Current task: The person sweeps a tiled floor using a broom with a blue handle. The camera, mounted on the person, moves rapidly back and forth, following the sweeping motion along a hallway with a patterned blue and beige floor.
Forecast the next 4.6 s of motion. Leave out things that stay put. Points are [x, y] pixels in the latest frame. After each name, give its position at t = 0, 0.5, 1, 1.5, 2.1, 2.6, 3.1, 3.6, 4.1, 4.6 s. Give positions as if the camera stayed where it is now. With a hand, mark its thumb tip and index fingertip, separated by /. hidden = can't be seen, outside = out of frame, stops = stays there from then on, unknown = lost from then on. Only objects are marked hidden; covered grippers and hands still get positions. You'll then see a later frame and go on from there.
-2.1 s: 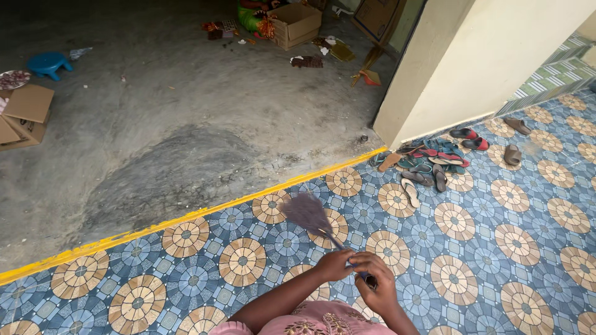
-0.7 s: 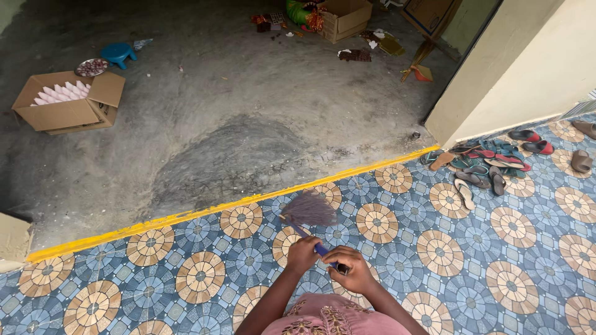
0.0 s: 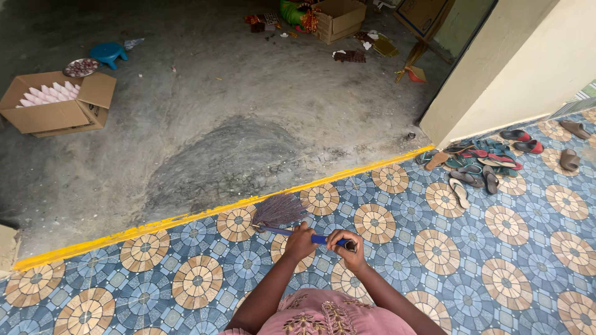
blue-handled broom with grey mop strands: [280, 231] [302, 237] [295, 245] [291, 244] [283, 245] [286, 247] [304, 249] [363, 238] [458, 243] [517, 289]
left hand: [315, 244]/[313, 239] [333, 251]/[332, 248] [318, 257]/[320, 254] [315, 256]/[316, 253] [306, 259]/[307, 259] [310, 265]/[310, 262] [328, 258]/[330, 257] [390, 254]/[393, 253] [483, 281]/[484, 280] [510, 323]/[516, 323]
right hand: [335, 249]/[333, 246] [355, 263]/[354, 265] [342, 283]/[340, 282] [333, 285]/[329, 280] [315, 297]/[313, 292] [326, 301]/[322, 298] [364, 294]/[361, 294] [444, 280]/[444, 278] [507, 309]/[507, 306] [516, 317]/[529, 296]

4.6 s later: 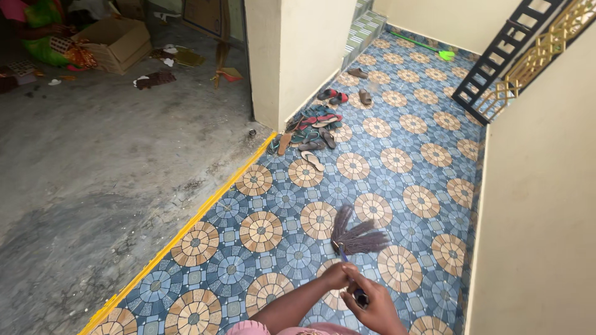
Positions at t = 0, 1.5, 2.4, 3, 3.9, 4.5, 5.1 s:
blue-handled broom with grey mop strands: [344, 256] outside outside outside [243, 266] [216, 296] outside
left hand: [359, 279]/[363, 274] outside outside [196, 334]/[193, 329] [284, 270]/[278, 264] [245, 299]/[244, 293] outside
right hand: [343, 296]/[343, 269] outside outside outside [273, 292]/[269, 280] outside outside

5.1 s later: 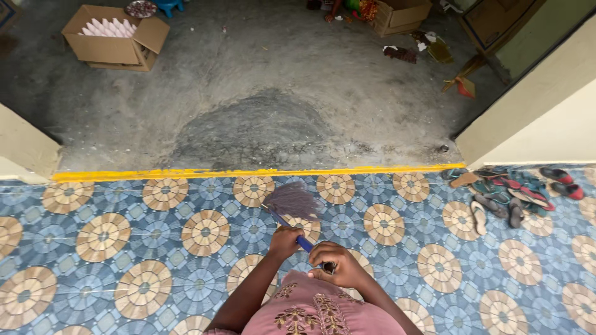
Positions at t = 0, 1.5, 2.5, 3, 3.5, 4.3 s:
blue-handled broom with grey mop strands: [283, 222] [248, 230] [398, 210] [422, 222] [368, 215] [240, 213]
left hand: [300, 240]/[302, 236] [282, 244]/[281, 241] [406, 240]/[410, 237] [418, 246]/[419, 248] [369, 239]/[370, 234] [264, 228]/[266, 223]
right hand: [308, 277]/[315, 268] [314, 268]/[311, 267] [425, 263]/[428, 260] [410, 262]/[412, 253] [362, 257]/[365, 254] [275, 258]/[276, 250]

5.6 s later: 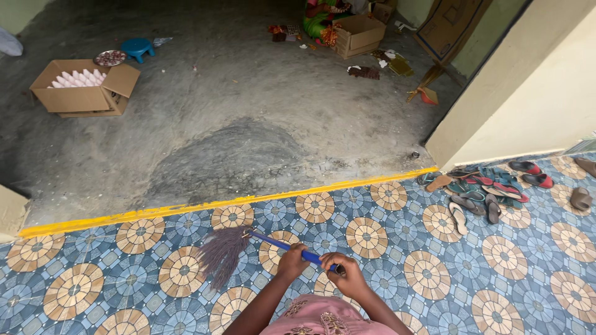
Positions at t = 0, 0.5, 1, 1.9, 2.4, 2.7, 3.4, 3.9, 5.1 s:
blue-handled broom with grey mop strands: [274, 242] [318, 232] [407, 244] [372, 251] [261, 243] [206, 258] [216, 270] [298, 247] [363, 251]
left hand: [307, 261]/[306, 249] [348, 256]/[350, 253] [420, 283]/[426, 276] [363, 273]/[366, 269] [280, 263]/[278, 258] [243, 271]/[243, 266] [259, 277]/[256, 262] [332, 272]/[329, 256] [359, 272]/[360, 269]
right hand: [329, 274]/[327, 270] [370, 279]/[372, 275] [424, 299]/[431, 296] [347, 283]/[349, 279] [273, 287]/[275, 282] [255, 290]/[252, 286] [281, 286]/[278, 285] [350, 291]/[348, 287] [334, 288]/[337, 285]

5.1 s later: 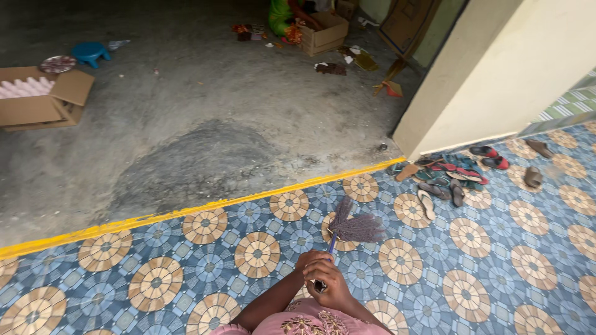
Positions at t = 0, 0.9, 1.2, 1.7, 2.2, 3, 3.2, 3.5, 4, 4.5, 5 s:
blue-handled broom with grey mop strands: [332, 243] [182, 256] [155, 282] [174, 285] [260, 240] [337, 237] [333, 242] [311, 253] [225, 321] outside outside
left hand: [332, 264]/[333, 260] [212, 269]/[214, 262] [199, 281]/[197, 277] [226, 281]/[222, 273] [296, 256]/[297, 250] [355, 265]/[356, 260] [342, 273]/[342, 267] [322, 281]/[321, 276] [256, 328]/[255, 324] outside outside
right hand: [306, 284]/[308, 280] [217, 296]/[216, 290] [224, 297]/[220, 293] [254, 288]/[251, 283] [315, 265]/[316, 261] [336, 275]/[338, 274] [319, 285]/[331, 290] [299, 306]/[311, 308] outside outside outside

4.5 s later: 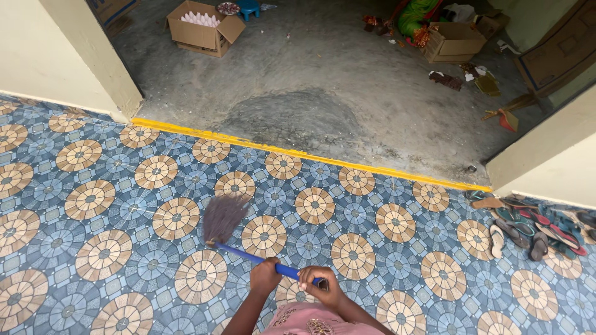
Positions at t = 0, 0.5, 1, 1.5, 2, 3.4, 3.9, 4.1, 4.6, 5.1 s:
blue-handled broom with grey mop strands: [246, 255] [264, 273] [393, 268] outside outside [348, 241] [235, 250] [220, 261] [252, 233] [363, 193]
left hand: [278, 269]/[279, 265] [307, 285]/[305, 267] [425, 310]/[426, 295] outside outside [353, 268]/[358, 259] [273, 264]/[270, 256] [264, 266]/[258, 258] [292, 240]/[286, 230] [390, 231]/[392, 220]
right hand: [302, 285]/[311, 290] [348, 287]/[353, 292] outside outside outside [379, 307]/[385, 296] [310, 277]/[311, 264] [301, 261]/[302, 250] [328, 220]/[331, 211] [443, 228]/[452, 227]

